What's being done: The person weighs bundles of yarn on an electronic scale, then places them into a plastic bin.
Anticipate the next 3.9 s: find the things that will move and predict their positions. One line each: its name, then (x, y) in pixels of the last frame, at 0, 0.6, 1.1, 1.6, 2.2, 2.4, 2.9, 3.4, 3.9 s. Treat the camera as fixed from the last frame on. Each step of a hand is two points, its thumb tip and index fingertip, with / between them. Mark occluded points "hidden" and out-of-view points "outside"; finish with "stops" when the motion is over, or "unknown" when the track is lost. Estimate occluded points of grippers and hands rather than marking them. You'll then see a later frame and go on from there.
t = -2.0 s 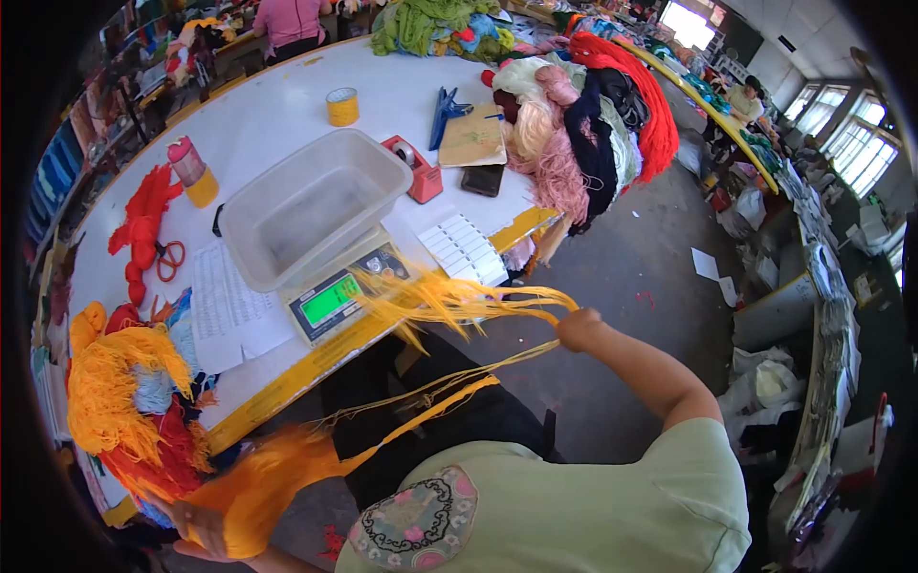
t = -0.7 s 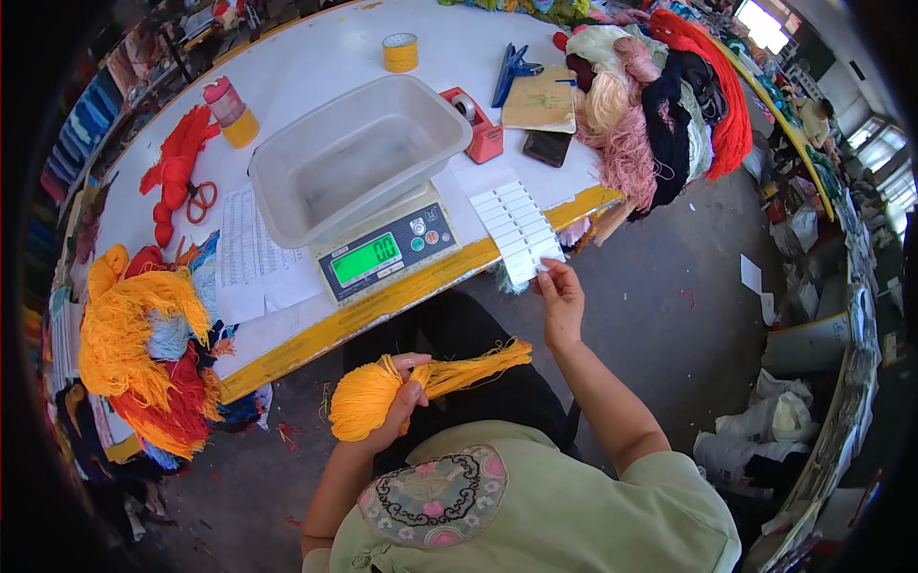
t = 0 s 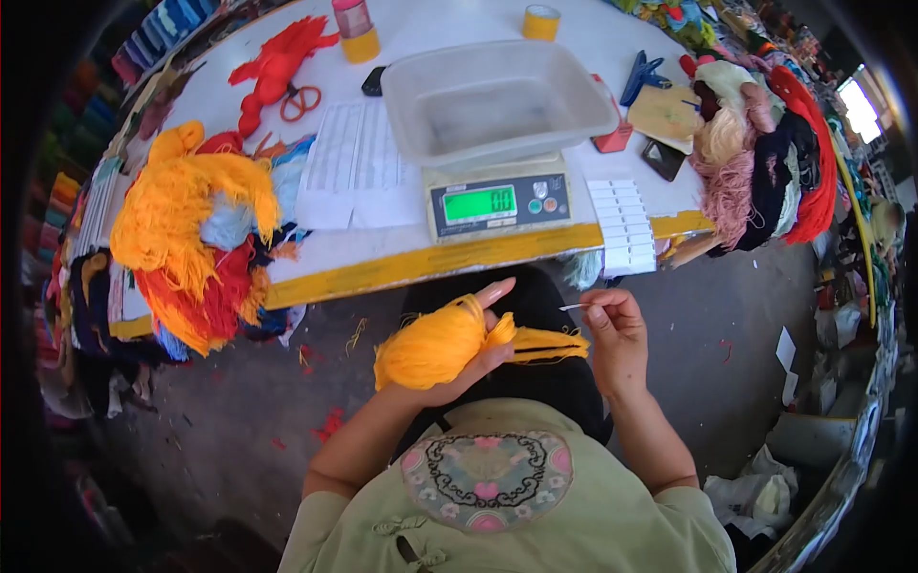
large yellow yarn hank: (433, 345) (403, 370) (396, 353) (392, 359) (230, 378) (233, 388) (253, 397) (270, 377) (261, 391)
small yellow yarn bundle: (514, 337) (465, 343) (501, 353) (500, 339) (412, 369) (417, 363) (415, 388) stops
small yellow yarn bundle: hidden hidden hidden hidden hidden hidden hidden (353, 304) (360, 335)
small white label sticker: (572, 307) (475, 323) (476, 379) (471, 340) (419, 366) (419, 366) hidden hidden hidden
left hand: (507, 352)/(502, 284) (474, 353)/(470, 295) (470, 371)/(466, 385) (466, 345)/(468, 334) (208, 374)/(227, 370) (236, 366)/(242, 365) (231, 461)/(288, 297) (267, 372)/(293, 301) (287, 398)/(310, 380)
right hand: (590, 308)/(595, 306) (473, 350)/(464, 320) (479, 366)/(475, 361) (484, 349)/(478, 315) (633, 321)/(632, 322) (608, 344)/(606, 338) (311, 381)/(306, 363) (316, 360)/(319, 354) (305, 380)/(311, 378)

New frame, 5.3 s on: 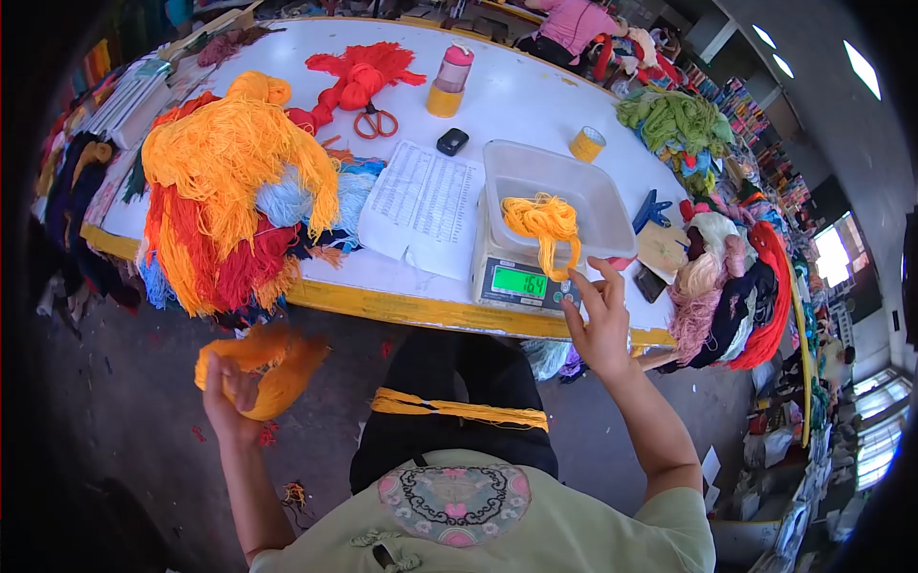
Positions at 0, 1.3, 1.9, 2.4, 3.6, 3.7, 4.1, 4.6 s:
large yellow yarn hank: (261, 368) (461, 390) (462, 388) (451, 390) (430, 373) (439, 375) (425, 375) (349, 358)
small yellow yarn bundle: (545, 225) (536, 284) (538, 290) (539, 283) (555, 285) (560, 287) stops
small white label sticker: hidden hidden (605, 363) (513, 377) (446, 379) (453, 371) (461, 361) (387, 346)
left hand: (205, 358)/(223, 367) (518, 396)/(528, 380) (518, 392)/(533, 367) (507, 395)/(513, 335) (471, 380)/(465, 389) (482, 380)/(478, 383) (473, 370)/(469, 356) (346, 343)/(351, 335)
right hand: (567, 302)/(574, 273) (606, 358)/(614, 340) (598, 370)/(610, 362) (524, 384)/(524, 364) (515, 401)/(526, 390) (515, 395)/(525, 382) (523, 391)/(538, 365) (596, 342)/(601, 340)

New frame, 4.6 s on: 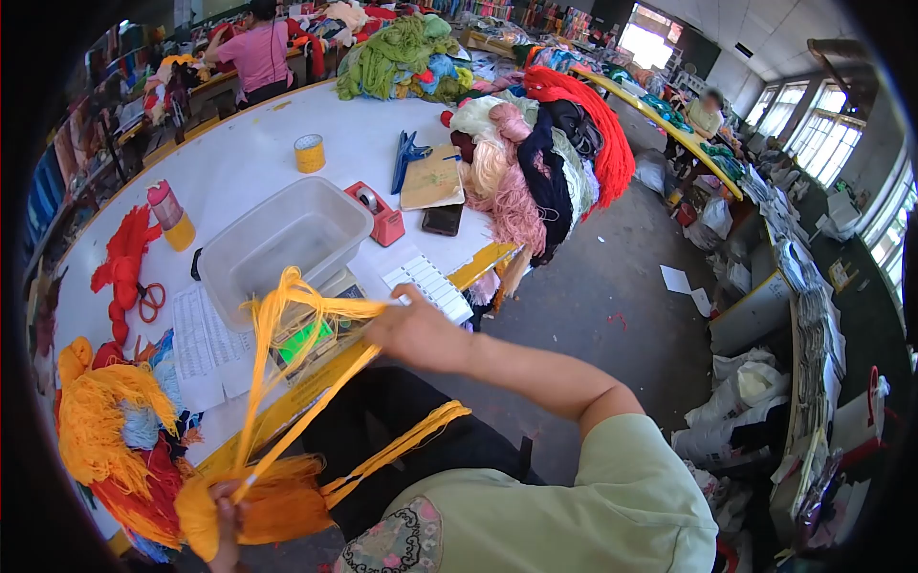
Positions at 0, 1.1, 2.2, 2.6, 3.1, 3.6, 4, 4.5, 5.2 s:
large yellow yarn hank: (237, 509) (210, 515) (217, 501) (288, 519) (337, 547) (247, 562) (189, 562) (225, 518) (251, 473)
small yellow yarn bundle: (308, 337) (367, 468) stops
small yellow yarn bundle: hidden hidden (215, 467) (191, 459) (239, 143) (257, 282) (262, 278) (260, 286) (250, 359)
left hand: (223, 502)/(225, 492) (223, 544)/(199, 435) (241, 483)/(215, 438) (282, 533)/(290, 528) (317, 565)/(319, 564) (215, 566)/(225, 566) unknown
right hand: (382, 345)/(383, 339) (248, 498)/(242, 485) (227, 461)/(229, 467) (149, 351)/(167, 361) unknown

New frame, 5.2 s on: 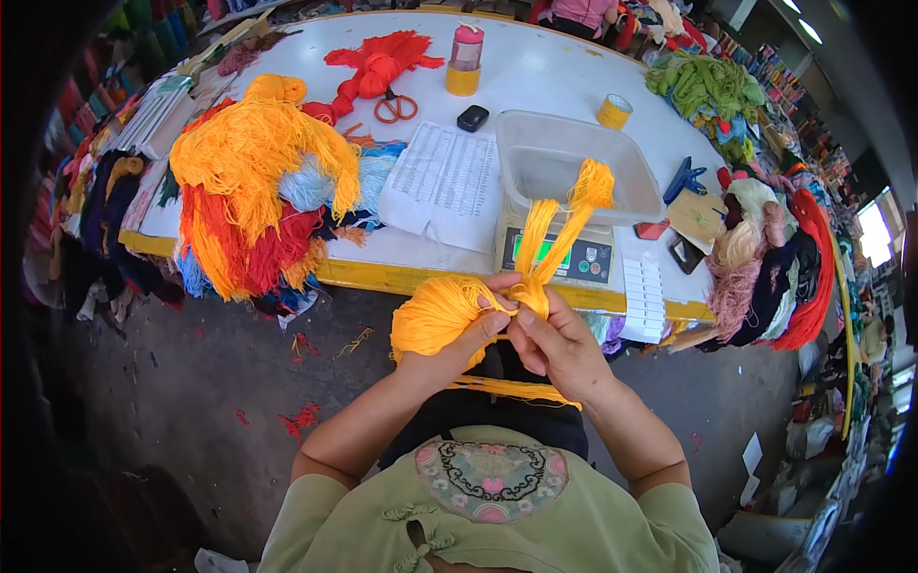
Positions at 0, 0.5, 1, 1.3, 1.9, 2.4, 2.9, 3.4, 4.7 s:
large yellow yarn hank: (442, 318) (454, 342) (492, 365) (498, 356) (498, 351) (480, 358) (437, 364) (438, 340) (273, 325)
small yellow yarn bundle: (559, 236) (583, 287) (562, 378) (546, 360) (544, 355) (547, 377) (502, 343) (539, 349) (468, 374)
small white label sticker: hidden hidden hidden hidden (649, 327) (595, 325) (510, 320) (518, 351) (470, 369)
left hand: (500, 312)/(511, 286) (494, 387)/(526, 304) (553, 386)/(572, 362) (549, 374)/(567, 352) (550, 365)/(564, 340) (541, 372)/(561, 315) (500, 353)/(513, 323) (508, 354)/(496, 378) (304, 312)/(324, 318)
right hand: (520, 317)/(510, 318) (547, 403)/(552, 396) (577, 383)/(571, 385) (656, 336)/(666, 317) (659, 333)/(669, 329) (561, 363)/(559, 354) (516, 344)/(519, 315) (513, 356)/(522, 346) (577, 387)/(573, 378)

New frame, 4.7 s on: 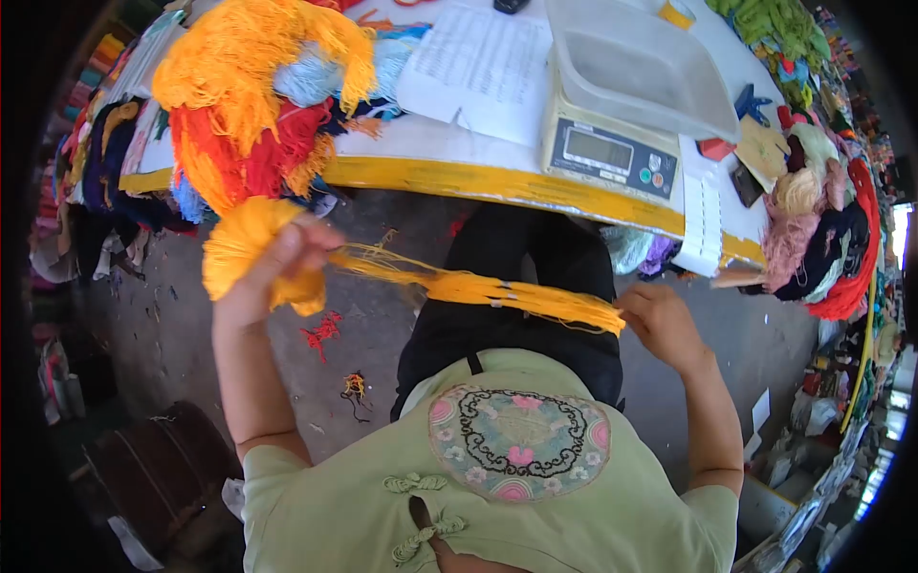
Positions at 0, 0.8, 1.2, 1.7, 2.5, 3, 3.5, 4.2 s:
large yellow yarn hank: (255, 251) (350, 240) (344, 237) (336, 234) (389, 316) (331, 325) (286, 260) (422, 237)
small yellow yarn bundle: (502, 291) (521, 301) stops
small yellow yarn bundle: hidden (438, 194) (431, 188) (429, 178) (600, 29) (629, 12) (615, 57) (615, 57)
left hand: (291, 229)/(322, 232) (432, 240)/(445, 166) (423, 239)/(433, 169) (409, 231)/(409, 174) (354, 326)/(355, 331) (299, 276)/(306, 287) (236, 288)/(279, 258) (464, 217)/(503, 197)
right hand: (626, 319)/(623, 308) (449, 237)/(455, 220) (428, 238)/(433, 235) (424, 214)/(421, 204) unknown

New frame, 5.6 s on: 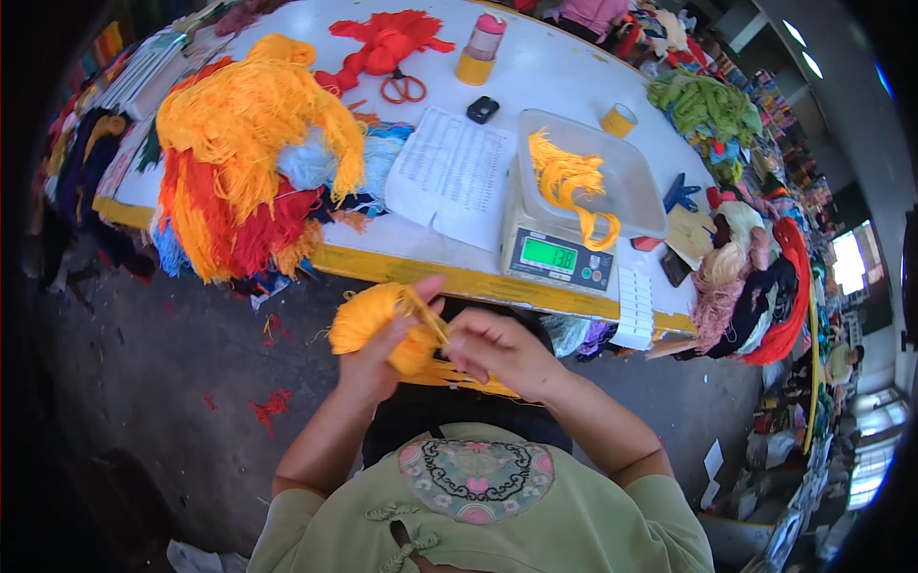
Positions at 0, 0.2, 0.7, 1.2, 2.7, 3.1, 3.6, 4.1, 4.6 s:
large yellow yarn hank: (380, 324) (380, 356) (299, 412) (388, 367) (478, 369) (447, 365) (441, 356) (441, 354) (318, 310)
small yellow yarn bundle: (571, 179) (571, 179) (571, 179) (576, 181) (549, 242) (549, 233) (544, 248) (541, 242) (538, 312)
small white label sticker: hidden hidden hidden hidden hidden (508, 352) (517, 377) (515, 349) (427, 333)
left hand: (407, 316)/(420, 283) (379, 397)/(387, 381) (301, 367)/(306, 373) (392, 405)/(429, 375) (536, 386)/(548, 326) (512, 365)/(526, 311) (508, 368)/(502, 363) (504, 354)/(506, 341) (363, 312)/(378, 317)
right hand: (458, 344)/(448, 346) (534, 298)/(517, 308) (627, 208)/(632, 203) (589, 263)/(599, 244) (560, 372)/(559, 366) (514, 357)/(507, 336) (518, 369)/(523, 353) (514, 362)/(522, 330) (601, 344)/(609, 334)

